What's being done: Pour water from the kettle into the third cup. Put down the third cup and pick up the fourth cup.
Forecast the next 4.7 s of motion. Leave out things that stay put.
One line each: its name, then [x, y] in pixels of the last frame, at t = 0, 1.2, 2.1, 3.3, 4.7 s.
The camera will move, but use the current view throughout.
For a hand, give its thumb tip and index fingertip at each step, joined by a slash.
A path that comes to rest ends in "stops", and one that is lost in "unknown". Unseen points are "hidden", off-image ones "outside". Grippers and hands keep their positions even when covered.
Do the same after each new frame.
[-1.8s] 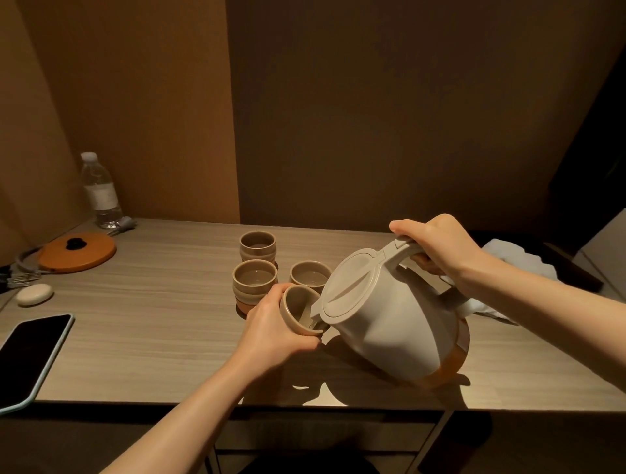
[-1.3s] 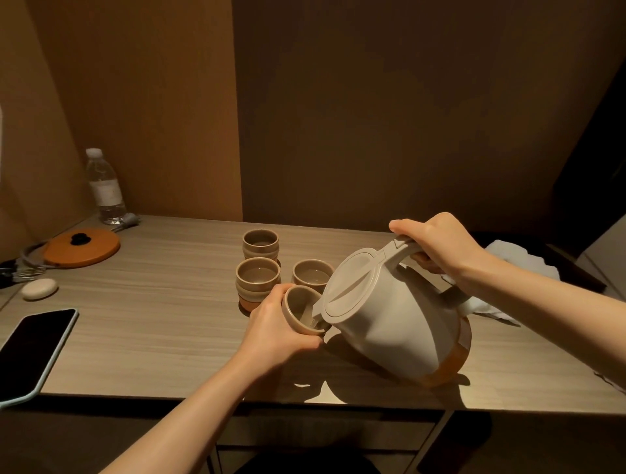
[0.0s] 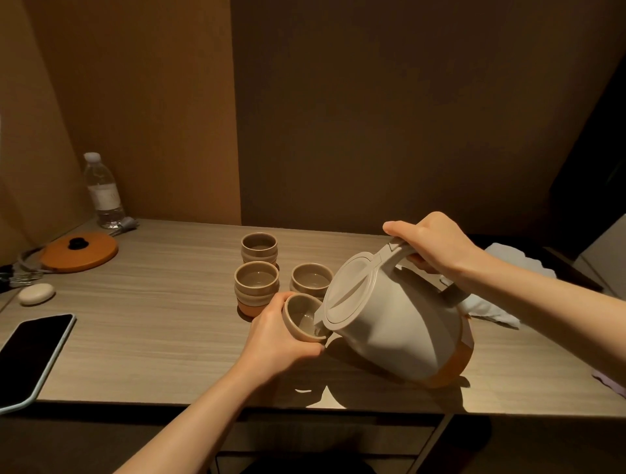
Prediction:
white kettle with orange base: [396, 320] [396, 316] [401, 291] [396, 278] [387, 289]
ribbed beige ceramic cup: [304, 322] [304, 321] [315, 270] [317, 250] [311, 250]
left hand: [327, 351]/[305, 295] [328, 346]/[301, 296] [332, 277]/[300, 241] [324, 261]/[302, 244] [273, 261]/[248, 245]
right hand: [384, 221]/[410, 263] [392, 217]/[410, 257] [464, 211]/[462, 245] [441, 224]/[438, 247] [434, 230]/[436, 259]

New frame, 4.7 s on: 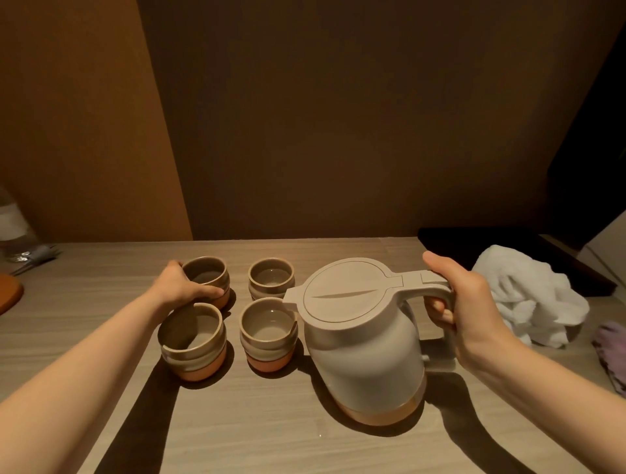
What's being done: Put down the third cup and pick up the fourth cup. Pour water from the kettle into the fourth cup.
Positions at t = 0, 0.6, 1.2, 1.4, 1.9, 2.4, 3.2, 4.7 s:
white kettle with orange base: [364, 344] [363, 353] [363, 374] [356, 385] [340, 403] [351, 435] [366, 443] [369, 444]
ribbed beige ceramic cup: [207, 281] [197, 255] [196, 278] [201, 319] [202, 374] [214, 389] [222, 387] [232, 420]
left hand: [222, 293]/[191, 273] [216, 265]/[180, 235] [222, 286]/[187, 243] [231, 335]/[192, 279] [243, 398]/[195, 325] [249, 434]/[212, 341] [254, 430]/[226, 339] [269, 467]/[240, 372]
right hand: [423, 253]/[429, 300] [427, 249]/[435, 301] [452, 237]/[455, 301] [443, 244]/[447, 308] [431, 247]/[437, 327] [404, 267]/[416, 343] [379, 273]/[407, 342] [343, 280]/[374, 341]

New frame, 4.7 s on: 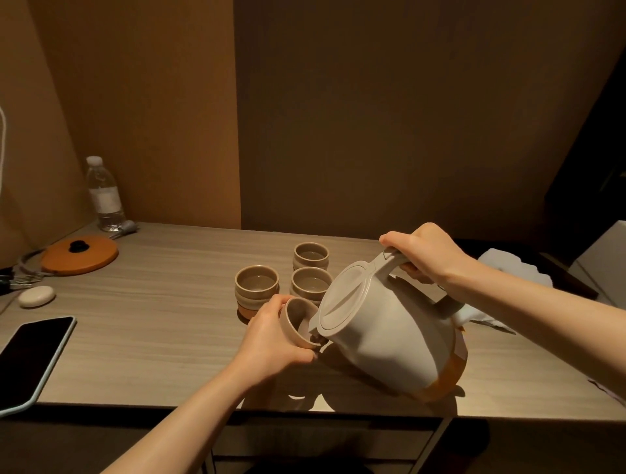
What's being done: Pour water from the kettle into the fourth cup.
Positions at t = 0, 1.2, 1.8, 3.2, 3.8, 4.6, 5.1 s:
white kettle with orange base: [391, 330] [389, 326] [391, 327] [398, 320] stops
ribbed beige ceramic cup: [298, 324] [299, 328] [299, 333] [303, 336] stops
right hand: [379, 237]/[399, 266] [372, 235]/[391, 265] [368, 233]/[383, 265] [364, 227]/[385, 260] stops

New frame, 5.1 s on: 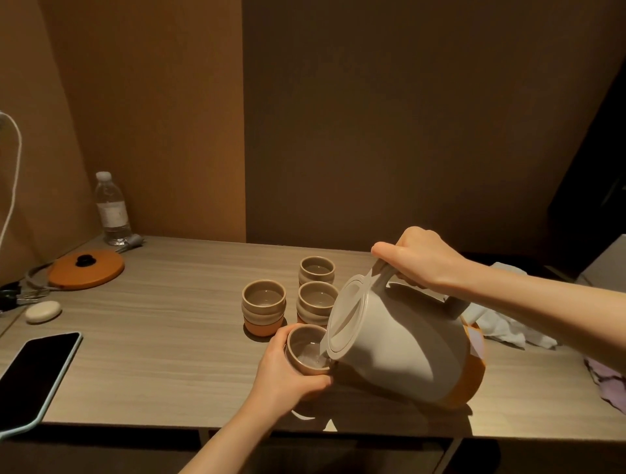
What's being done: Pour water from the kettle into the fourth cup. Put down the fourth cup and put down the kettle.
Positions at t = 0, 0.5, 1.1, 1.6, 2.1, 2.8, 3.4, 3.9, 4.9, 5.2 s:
white kettle with orange base: [405, 339] [409, 338] [419, 342] [407, 329] [397, 305] [398, 278] [382, 280] [387, 286] [417, 294] [403, 283]
ribbed beige ceramic cup: [309, 355] [311, 353] [314, 343] [311, 317] [305, 284] [281, 250] [269, 272] [267, 271] [277, 265] [277, 265]
left hand: [333, 385]/[311, 329] [335, 382]/[312, 327] [339, 370]/[314, 317] [338, 334]/[306, 286] [328, 294]/[302, 254] [300, 248]/[271, 227] [282, 276]/[261, 257] [281, 277]/[257, 255] [399, 248]/[361, 228] [411, 251]/[368, 229]
right hand: [370, 243]/[396, 275] [376, 241]/[401, 275] [421, 241]/[440, 279] [446, 236]/[454, 272] [460, 226]/[456, 262] [462, 216]/[454, 242] [434, 225]/[428, 248] [440, 229]/[429, 252] [477, 241]/[473, 267] [458, 238]/[450, 257]

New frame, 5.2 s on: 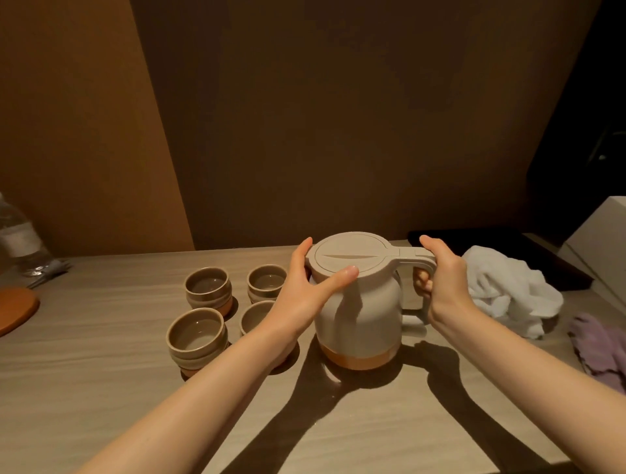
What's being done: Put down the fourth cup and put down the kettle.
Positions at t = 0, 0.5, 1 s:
white kettle with orange base: [357, 303] [339, 299] [343, 302]
left hand: [359, 269]/[313, 234] [350, 280]/[304, 240] [354, 289]/[312, 243]
right hand: [421, 236]/[413, 264] [393, 244]/[388, 263] [406, 259]/[401, 277]

